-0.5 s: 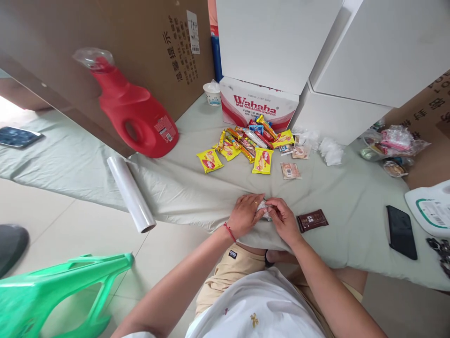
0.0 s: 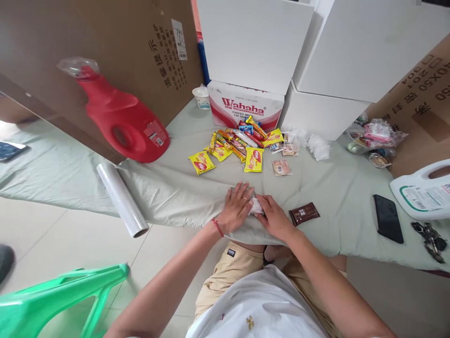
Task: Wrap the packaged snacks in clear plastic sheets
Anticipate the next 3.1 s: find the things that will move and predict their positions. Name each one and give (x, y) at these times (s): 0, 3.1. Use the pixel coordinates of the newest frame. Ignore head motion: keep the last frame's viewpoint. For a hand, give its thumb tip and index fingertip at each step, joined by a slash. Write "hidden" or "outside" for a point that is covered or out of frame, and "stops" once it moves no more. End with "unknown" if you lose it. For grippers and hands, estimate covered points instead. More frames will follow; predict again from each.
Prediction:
dark brown snack packet: (304, 214) (303, 202)
left hand: (251, 202)/(254, 190) (256, 194)/(261, 197)
right hand: (259, 213)/(254, 195) (313, 219)/(307, 208)

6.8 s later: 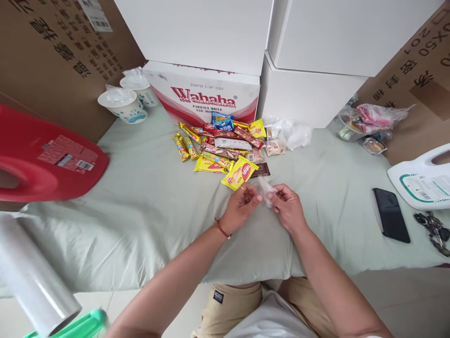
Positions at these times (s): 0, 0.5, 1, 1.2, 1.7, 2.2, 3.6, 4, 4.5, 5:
clear plastic sheet: (266, 192) (264, 192) (248, 211) (252, 214) (288, 205) (326, 218) (314, 156) (314, 179) (395, 318) (378, 169)
white paper cup with blue print: (124, 106) (124, 106) (124, 106) (124, 106) (89, 127) (195, 185) (250, 217) (253, 220) (334, 262) (378, 89)
crumpled white plastic wad: (118, 96) (118, 96) (118, 96) (118, 96) (83, 120) (196, 174) (310, 119) (286, 118) stops
left hand: (265, 197)/(255, 195) (246, 190)/(241, 189) (261, 201)/(252, 203) (251, 203)/(243, 207) (135, 135)/(118, 127) (183, 206)/(195, 201) (240, 239)/(255, 228) (236, 245)/(251, 242) (258, 270)/(257, 245) (213, 270)/(199, 248)
right hand: (268, 194)/(270, 194) (285, 186)/(285, 187) (264, 207)/(256, 204) (276, 215)/(269, 215) (291, 209)/(287, 205) (323, 213)/(324, 209) (298, 126)/(302, 119) (311, 155)/(308, 151) (363, 273)/(354, 274) (398, 142)/(386, 138)

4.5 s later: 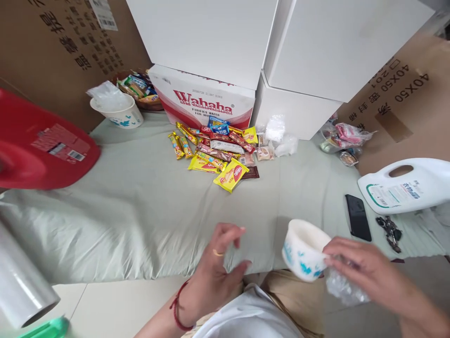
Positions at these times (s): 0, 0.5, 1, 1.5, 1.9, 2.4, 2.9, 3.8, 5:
clear plastic sheet: (345, 286) (344, 177) (294, 253) (304, 213) (300, 213) (299, 212) (306, 211) (261, 252) (314, 210)
white paper cup with blue print: (306, 250) (347, 114) (347, 114) hidden hidden hidden hidden hidden hidden
white paper cup with blue print: (119, 111) (119, 111) (119, 111) (119, 111) (124, 112) (119, 109) (147, 134) (241, 225) (247, 213)
crumpled white plastic wad: (110, 96) (110, 96) (110, 96) (110, 96) (113, 97) (106, 93) (134, 118) hidden (327, 166)
left hand: (243, 257)/(244, 232) (202, 259)/(190, 238) (148, 178)/(142, 172) (162, 176)/(166, 176) (133, 133)/(114, 112) (133, 127)/(113, 108) (141, 148)/(141, 144) (229, 248)/(235, 254) (230, 234)/(246, 224)
right hand: (328, 259)/(321, 261) (357, 156)/(351, 152) (293, 238)/(289, 234) (306, 195)/(304, 192) (304, 198)/(302, 196) (305, 198)/(302, 196) (299, 189)/(297, 190) (245, 235)/(237, 222) (318, 173)/(340, 158)

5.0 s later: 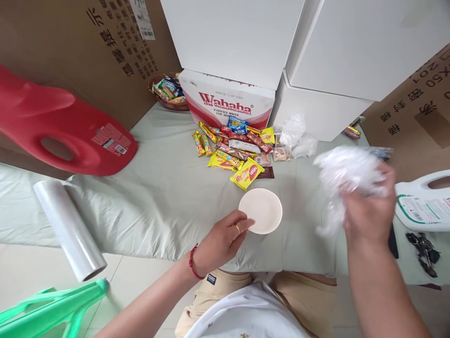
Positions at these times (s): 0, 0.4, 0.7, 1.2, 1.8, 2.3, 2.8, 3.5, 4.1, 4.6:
clear plastic sheet: (332, 216) (313, 163) (328, 198) (366, 331) (331, 226) (312, 259) stops
white paper cup with blue print: (260, 211) (255, 216) (264, 230) (308, 263) (367, 130) stops
crumpled white plastic wad: (349, 171) (313, 131) stops
pink translucent plastic bowl: (170, 94) (170, 94) (170, 94) (170, 94) (170, 94) (170, 94) (166, 99) (195, 158) (254, 133) (243, 130)
bunch of assorted snack packets: (168, 88) (168, 88) (168, 88) (168, 88) (168, 88) (168, 88) (165, 94) (194, 152) (253, 141) (242, 138)
left hand: (243, 230)/(259, 222) (237, 234)/(252, 233) (238, 242)/(249, 248) (263, 261)/(275, 246) (188, 237)/(178, 232) (180, 135)/(181, 127) (182, 117)/(175, 110) (180, 192)/(164, 185) (224, 146)/(226, 143) (219, 154)/(225, 144)
right hand: (339, 178)/(366, 163) (310, 132)/(326, 130) (330, 177)/(333, 167) (337, 279)/(330, 279) (327, 203)/(324, 201) (312, 238)/(310, 233) (312, 240)/(312, 236) (313, 237)/(310, 232) stops

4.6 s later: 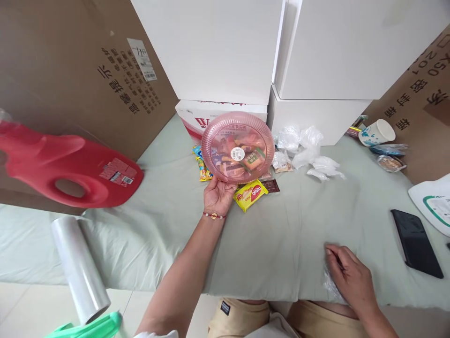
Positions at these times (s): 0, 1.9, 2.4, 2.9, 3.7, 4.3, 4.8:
clear plastic sheet: (332, 286) (307, 184) (307, 184) (307, 184) (307, 184) (330, 192) (298, 205)
pink translucent plastic bowl: (238, 148) (399, 172) (386, 173) (370, 146) (367, 142) stops
bunch of assorted snack packets: (238, 156) (239, 169) stops
left hand: (217, 173)/(223, 163) (298, 231)/(284, 222) (291, 241)/(287, 230) (294, 241)/(294, 219) (284, 229)/(276, 217) (293, 222)/(295, 222) (287, 208)/(287, 209)
right hand: (329, 253)/(325, 249) (417, 228)/(418, 221) (382, 196)/(385, 194) (370, 165)/(371, 161) (341, 182)/(337, 182) (318, 212)/(313, 211) (321, 225)/(320, 219)

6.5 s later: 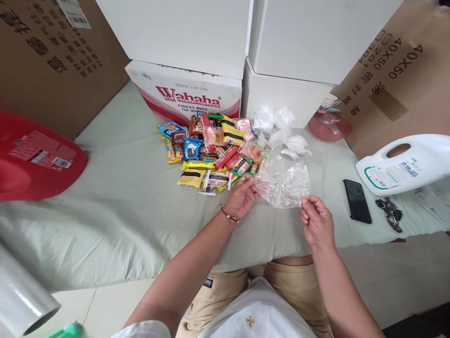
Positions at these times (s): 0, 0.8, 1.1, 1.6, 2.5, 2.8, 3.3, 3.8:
clear plastic sheet: (283, 184) (278, 213) (282, 214) (284, 215) (279, 215) (274, 207) (260, 218) (258, 209)
left hand: (256, 179)/(250, 181) (249, 178)/(250, 178) (253, 182)/(251, 181) (254, 182)/(247, 178) (263, 187)/(257, 197) (241, 186)/(238, 195) (217, 187)/(213, 193) (246, 220)/(252, 221)
right hand: (301, 200)/(304, 201) (319, 196)/(313, 195) (292, 179)/(287, 174) (290, 184)/(290, 187) (275, 199)/(271, 200) (293, 192)/(288, 195) (293, 187)/(297, 192) (281, 180)/(285, 183)

